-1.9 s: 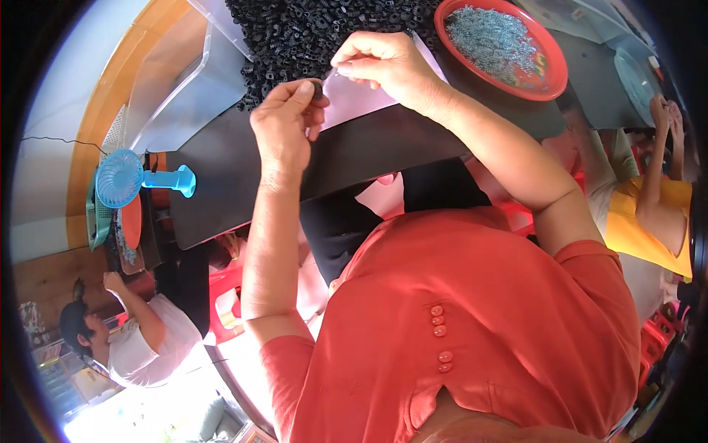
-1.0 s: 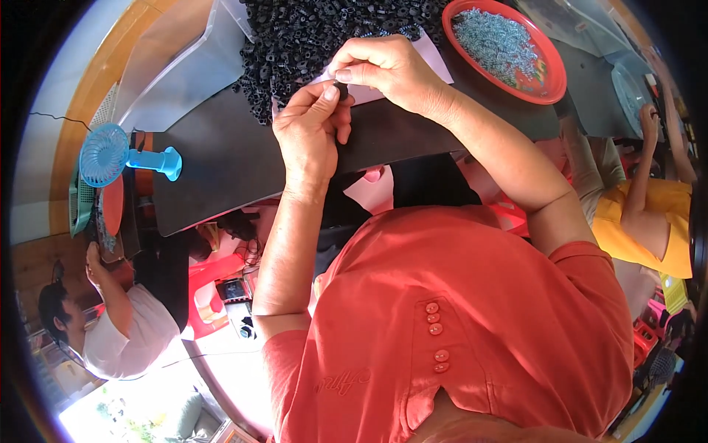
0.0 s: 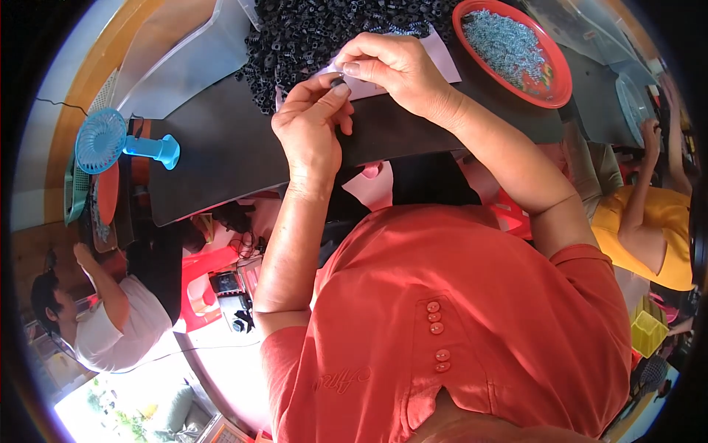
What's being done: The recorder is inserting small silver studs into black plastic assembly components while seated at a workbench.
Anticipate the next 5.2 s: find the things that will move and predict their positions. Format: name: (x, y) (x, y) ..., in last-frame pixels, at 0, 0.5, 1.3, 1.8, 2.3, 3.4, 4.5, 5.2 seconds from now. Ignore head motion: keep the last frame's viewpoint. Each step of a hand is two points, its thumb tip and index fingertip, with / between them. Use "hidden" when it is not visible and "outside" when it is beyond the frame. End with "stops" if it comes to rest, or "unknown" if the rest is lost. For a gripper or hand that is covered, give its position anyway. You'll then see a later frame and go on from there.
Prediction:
black plastic component: (337, 82) (337, 95) (353, 120) (333, 95) (342, 81) (344, 87) (336, 80) (342, 83)
left hand: (340, 84)/(336, 80) (333, 95)/(331, 93) (356, 125)/(349, 118) (333, 99)/(332, 95) (339, 83)/(340, 81) (344, 92)/(342, 89) (334, 84)/(335, 81) (339, 85)/(339, 81)
right hand: (348, 67)/(345, 63) (346, 94)/(334, 87) (302, 85)/(301, 77) (338, 80)/(337, 81) (347, 70)/(342, 70) (348, 89)/(351, 78) (354, 88)/(336, 69) (351, 72)/(349, 68)

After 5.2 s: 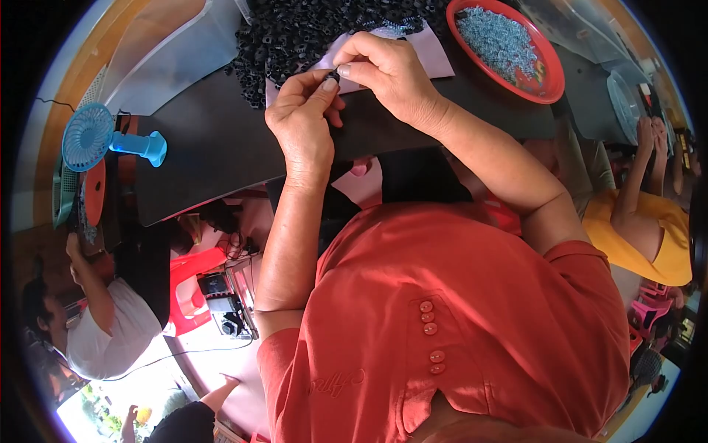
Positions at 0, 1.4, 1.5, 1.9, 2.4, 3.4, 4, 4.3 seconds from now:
left hand: (331, 79)/(332, 75) (335, 81)/(333, 77) (335, 81)/(333, 77) (339, 84)/(340, 80) (345, 89)/(343, 85) (335, 83)/(336, 74) (336, 84)/(332, 81) (330, 87)/(328, 84)

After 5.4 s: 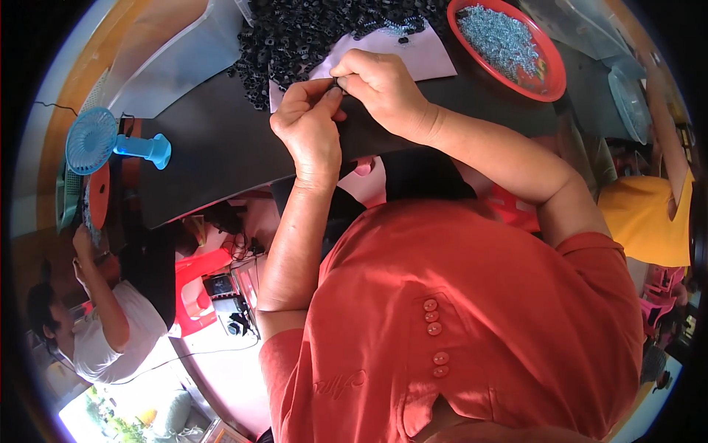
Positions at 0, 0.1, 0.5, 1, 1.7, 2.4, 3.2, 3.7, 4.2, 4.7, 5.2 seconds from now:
black plastic component: (336, 85) (335, 81) (331, 75) (347, 74) (344, 78) (347, 84) (230, 34) (334, 69) (341, 86) (354, 102) (152, 15)
left hand: (335, 88)/(333, 84) (333, 86)/(331, 83) (325, 78)/(324, 74) (338, 78)/(344, 79) (334, 82)/(345, 79) (328, 79)/(343, 81) (226, 38)/(230, 35) (329, 77)/(330, 68) (322, 85)/(338, 81) (338, 95)/(347, 94) (176, 23)/(168, 18)
right hand: (347, 82)/(340, 74) (350, 85)/(337, 72) (340, 83)/(337, 64) (346, 85)/(350, 66) (350, 85)/(341, 64) (349, 87)/(343, 73) (416, 46)/(404, 37) (350, 79)/(333, 53) (351, 95)/(340, 70) (359, 114)/(355, 92) (400, 45)/(393, 42)

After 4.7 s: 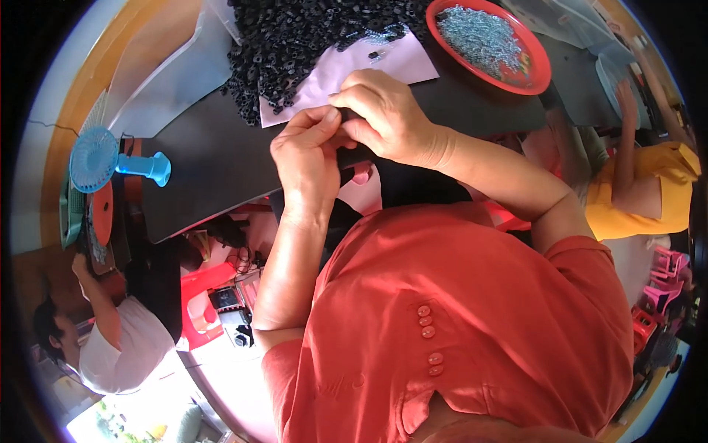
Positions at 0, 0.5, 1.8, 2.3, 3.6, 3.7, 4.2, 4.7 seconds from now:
black plastic component: (341, 113) (147, 38) hidden hidden hidden hidden hidden hidden
black plastic component: hidden hidden (343, 64) (325, 60) (311, 72) (311, 75) (309, 92) (308, 116)
small silver stud: hidden hidden (347, 55) (327, 57) hidden hidden hidden hidden
left hand: (325, 107)/(334, 106) (170, 45)/(162, 40) (344, 61)/(335, 61) (314, 60)/(313, 59) (318, 75)/(311, 72) (319, 79)/(311, 74) (318, 95)/(311, 93) (315, 120)/(307, 116)
right hand: (346, 124)/(341, 103) (386, 54)/(379, 51) (353, 53)/(362, 65) (331, 58)/(328, 62) (315, 63)/(309, 62) (317, 67)/(311, 65) (318, 83)/(319, 81) (321, 116)/(316, 112)

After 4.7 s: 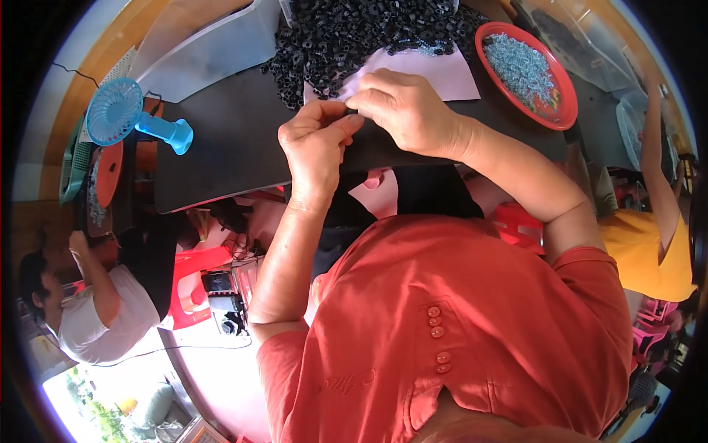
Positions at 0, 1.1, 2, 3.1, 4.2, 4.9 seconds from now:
black plastic component: (352, 111) (301, 98) (342, 76) (355, 85) stops
left hand: (358, 116)/(349, 110) (306, 100)/(304, 98) (341, 76)/(338, 73) (356, 86)/(355, 83) (360, 91)/(360, 86) (357, 93)/(356, 88)
right hand: (366, 113)/(362, 108) (341, 82)/(342, 82) (359, 78)/(364, 79) (364, 73)/(362, 76) (371, 77)/(366, 74) (366, 88)/(370, 80)

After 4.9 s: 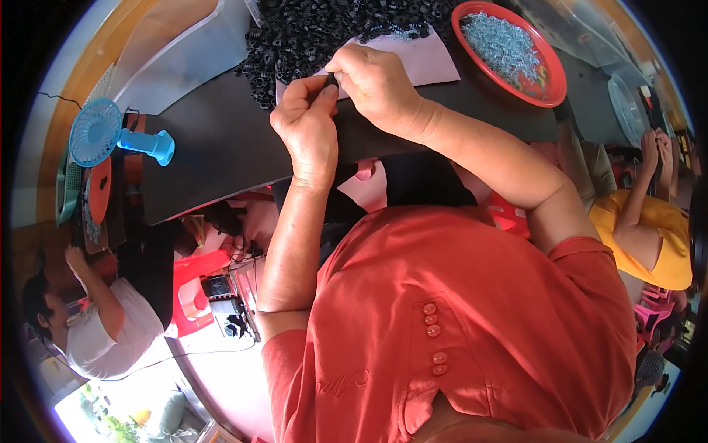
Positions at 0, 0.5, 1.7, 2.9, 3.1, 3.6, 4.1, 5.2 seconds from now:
black plastic component: (331, 80) (326, 74) (236, 33) (337, 74) (348, 68) outside hidden hidden
left hand: (330, 86)/(329, 81) (324, 79)/(324, 78) (238, 43)/(240, 37) (313, 78)/(333, 74) (306, 79)/(336, 77) (180, 4)/(174, 1) (306, 60)/(303, 49) (345, 78)/(343, 73)
right hand: (338, 80)/(340, 72) (336, 85)/(328, 67) (386, 39)/(375, 32) (346, 82)/(336, 58) (349, 82)/(349, 52) (384, 35)/(383, 28) (389, 45)/(379, 38) (354, 64)/(357, 59)

